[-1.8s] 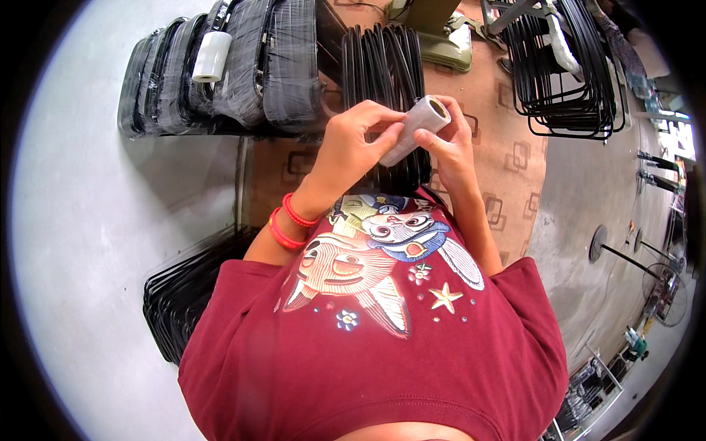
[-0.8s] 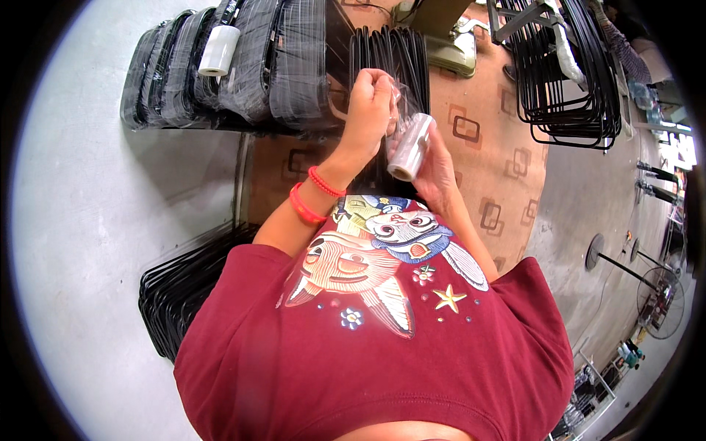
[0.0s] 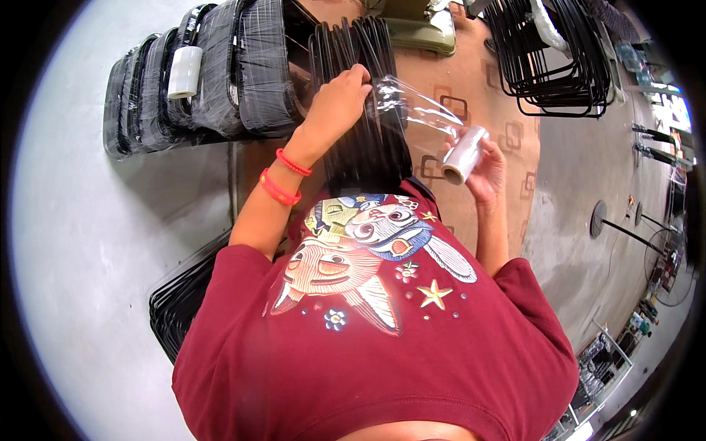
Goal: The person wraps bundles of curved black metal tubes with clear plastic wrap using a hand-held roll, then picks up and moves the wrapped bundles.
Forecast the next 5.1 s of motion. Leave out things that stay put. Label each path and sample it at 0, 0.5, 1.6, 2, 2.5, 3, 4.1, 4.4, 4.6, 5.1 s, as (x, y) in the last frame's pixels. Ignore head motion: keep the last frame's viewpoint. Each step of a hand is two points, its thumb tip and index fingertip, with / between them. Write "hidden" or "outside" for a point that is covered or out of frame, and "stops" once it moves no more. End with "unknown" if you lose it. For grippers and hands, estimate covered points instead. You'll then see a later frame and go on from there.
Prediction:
small roll of clear plastic wrap: (464, 154) (447, 129) hidden hidden (421, 174) (420, 148) (398, 131) (391, 132) (388, 125) (393, 141)
bundle of curved black metal tubes: (360, 116) (360, 116) (360, 116) (360, 116) (360, 116) (360, 116) (360, 116) (360, 116) (360, 116) (371, 75)
left hand: (363, 80)/(361, 74) (334, 135)/(342, 137) (335, 137)/(342, 143) (329, 135)/(334, 135) (313, 152)/(312, 156) (281, 136)/(282, 138) (389, 113)/(388, 114) (377, 133)/(385, 116) (392, 143)/(384, 120) (393, 146)/(393, 121)
right hand: (486, 141)/(469, 130) (457, 122)/(448, 107) (404, 131)/(386, 130) (393, 135)/(381, 130) (425, 158)/(415, 148) (418, 151)/(414, 133) (399, 139)/(405, 118) (394, 137)/(400, 118) (385, 132)/(390, 120) (357, 118)/(392, 69)

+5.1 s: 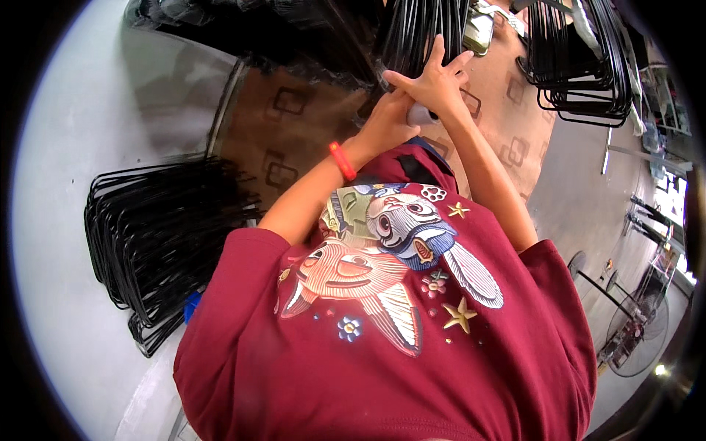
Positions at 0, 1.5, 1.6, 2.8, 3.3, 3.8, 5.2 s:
small roll of clear plastic wrap: (419, 115) hidden hidden (443, 93) (353, 47) (359, 55) (480, 107)
bundle of curved black metal tubes: (421, 33) (414, 53) (414, 53) (414, 53) (393, 63) (401, 67) (452, 30)
left hand: (417, 121)/(429, 92) (387, 75)/(392, 55) (389, 78)/(394, 58) (431, 125)/(422, 93) (359, 62)/(341, 45) (362, 49)/(364, 58) (461, 122)/(474, 85)
right hand: (386, 75)/(444, 38) (419, 85)/(406, 79) (416, 85)/(402, 79) (467, 93)/(461, 80) (429, 31)/(416, 40) (447, 40)/(431, 42) (498, 92)/(482, 87)

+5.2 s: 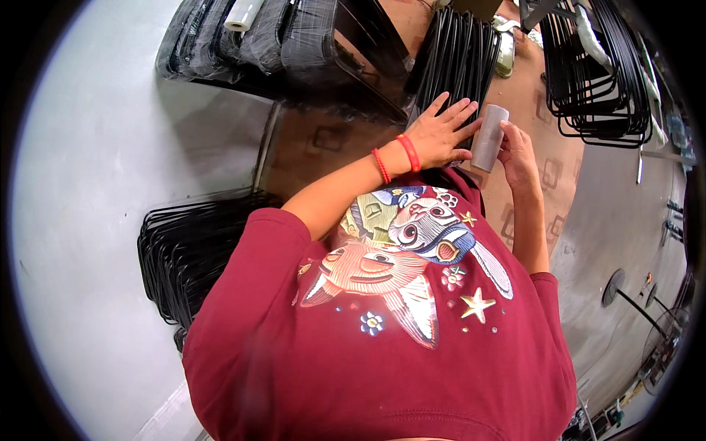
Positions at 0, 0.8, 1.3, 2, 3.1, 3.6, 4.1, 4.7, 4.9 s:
small roll of clear plastic wrap: (490, 138) hidden hidden (452, 136) hidden (476, 112) (482, 105) (487, 99) (488, 97)
bundle of curved black metal tubes: (455, 72) (412, 86) (412, 86) (424, 89) (431, 114) (421, 101) (410, 92) (410, 92) (417, 116)
left hand: (472, 155)/(481, 119) (369, 84)/(370, 80) (389, 106)/(401, 110) (439, 138)/(440, 108) (399, 88)/(412, 92) (469, 110)/(466, 93) (378, 70)/(365, 60) (390, 59)/(391, 57) (457, 66)/(463, 50)
right hand: (503, 122)/(490, 118) (461, 110)/(450, 106) (391, 104)/(374, 113) (457, 122)/(445, 124) (421, 107)/(407, 110) (491, 101)/(471, 104) (454, 102)/(441, 110) (438, 91)/(426, 94) (492, 92)/(477, 90)

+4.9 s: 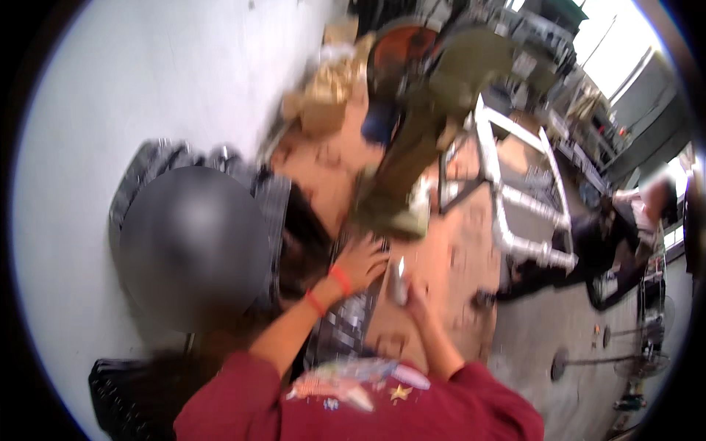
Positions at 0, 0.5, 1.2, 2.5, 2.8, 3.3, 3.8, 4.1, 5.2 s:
small roll of clear plastic wrap: (398, 279) (366, 248) (306, 239) (386, 272) (399, 276) (400, 254) (339, 203) (341, 226) hidden
bundle of curved black metal tubes: (347, 314) (344, 313) (330, 299) (358, 309) (370, 313) (366, 312) (370, 312) (370, 304) (398, 294)
left hand: (374, 263)/(379, 249) (367, 248)/(373, 252) (307, 240)/(294, 239) (389, 254)/(383, 249) (400, 254)/(401, 249) (403, 246)/(392, 249) (349, 221)/(346, 206) (343, 224)/(327, 221) (352, 246)/(352, 246)
right hand: (401, 274)/(389, 274) (381, 245)/(379, 257) (361, 258)/(365, 258) (395, 262)/(387, 262) (411, 263)/(395, 266) (418, 245)/(407, 247) (369, 232)/(380, 221) (379, 239)/(386, 236) (374, 284)/(367, 284)

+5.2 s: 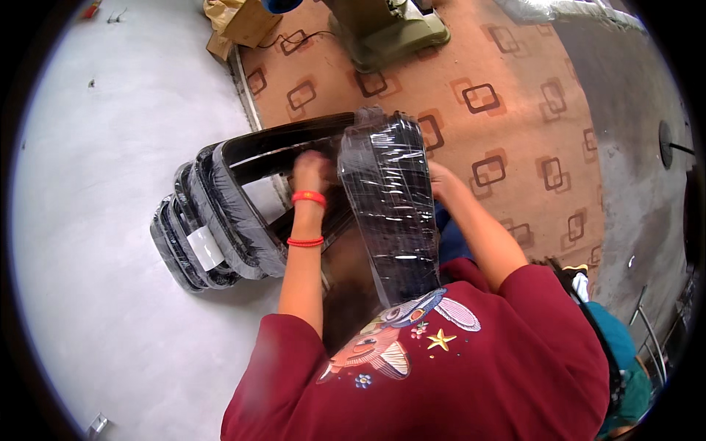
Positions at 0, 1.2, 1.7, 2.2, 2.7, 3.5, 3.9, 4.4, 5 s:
small roll of clear plastic wrap: hidden (399, 96) (345, 143) hidden hidden (457, 120) (425, 100) (343, 102) (375, 160)
bundle of curved black metal tubes: (392, 204) (392, 204) (408, 193) (413, 195) (413, 195) (423, 191) (422, 194) (412, 195) (414, 213)
left hand: (330, 150)/(336, 144) (398, 66)/(418, 82) (359, 131)/(339, 128) (386, 185)/(390, 197) (384, 190)/(376, 172) (407, 108)/(417, 111) (404, 76)/(425, 104) (361, 98)/(343, 101) (355, 132)/(355, 134)
right hand: (397, 160)/(391, 165) (399, 70)/(408, 85) (377, 119)/(370, 119) (404, 173)/(394, 180) (412, 170)/(402, 175) (446, 104)/(442, 114) (407, 74)/(415, 95) (362, 89)/(371, 92) (355, 142)/(348, 146)

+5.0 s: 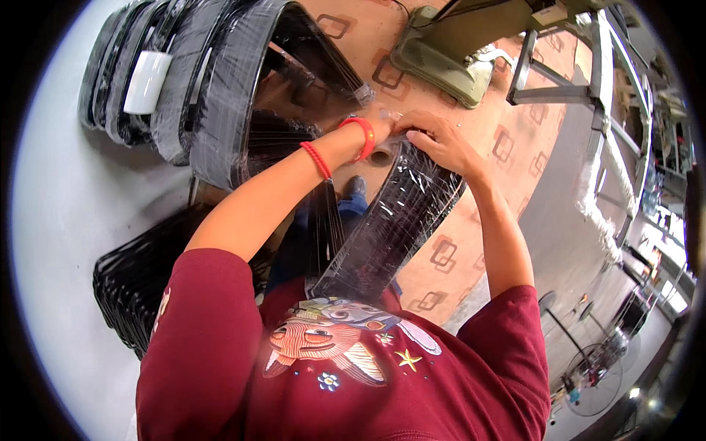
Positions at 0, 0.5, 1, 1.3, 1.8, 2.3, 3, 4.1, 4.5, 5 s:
small roll of clear plastic wrap: (381, 149) (376, 169) (279, 262) (240, 253) (251, 253) (258, 226) (262, 219) (641, 268) (664, 215) (671, 153)
bundle of curved black metal tubes: (392, 226) (408, 229) (380, 187) (314, 140) (335, 149) (367, 132) (292, 109) stops
left hand: (394, 117)/(385, 114) (387, 160)/(387, 141) (288, 262)/(291, 231) (246, 252)/(232, 209) (258, 245)/(247, 221) (262, 219)/(249, 193) (278, 215)/(253, 191) (643, 273)/(644, 262) (664, 213)/(664, 205) (661, 134)/(660, 132)
right hand: (414, 136)/(401, 130) (404, 147)/(412, 152) (371, 115)/(370, 114) (402, 135)/(380, 133) (327, 154)/(321, 141) (339, 108)/(339, 104) (350, 186)/(341, 168) (644, 273)/(642, 260) (668, 218)/(665, 210) (674, 152)/(669, 148)

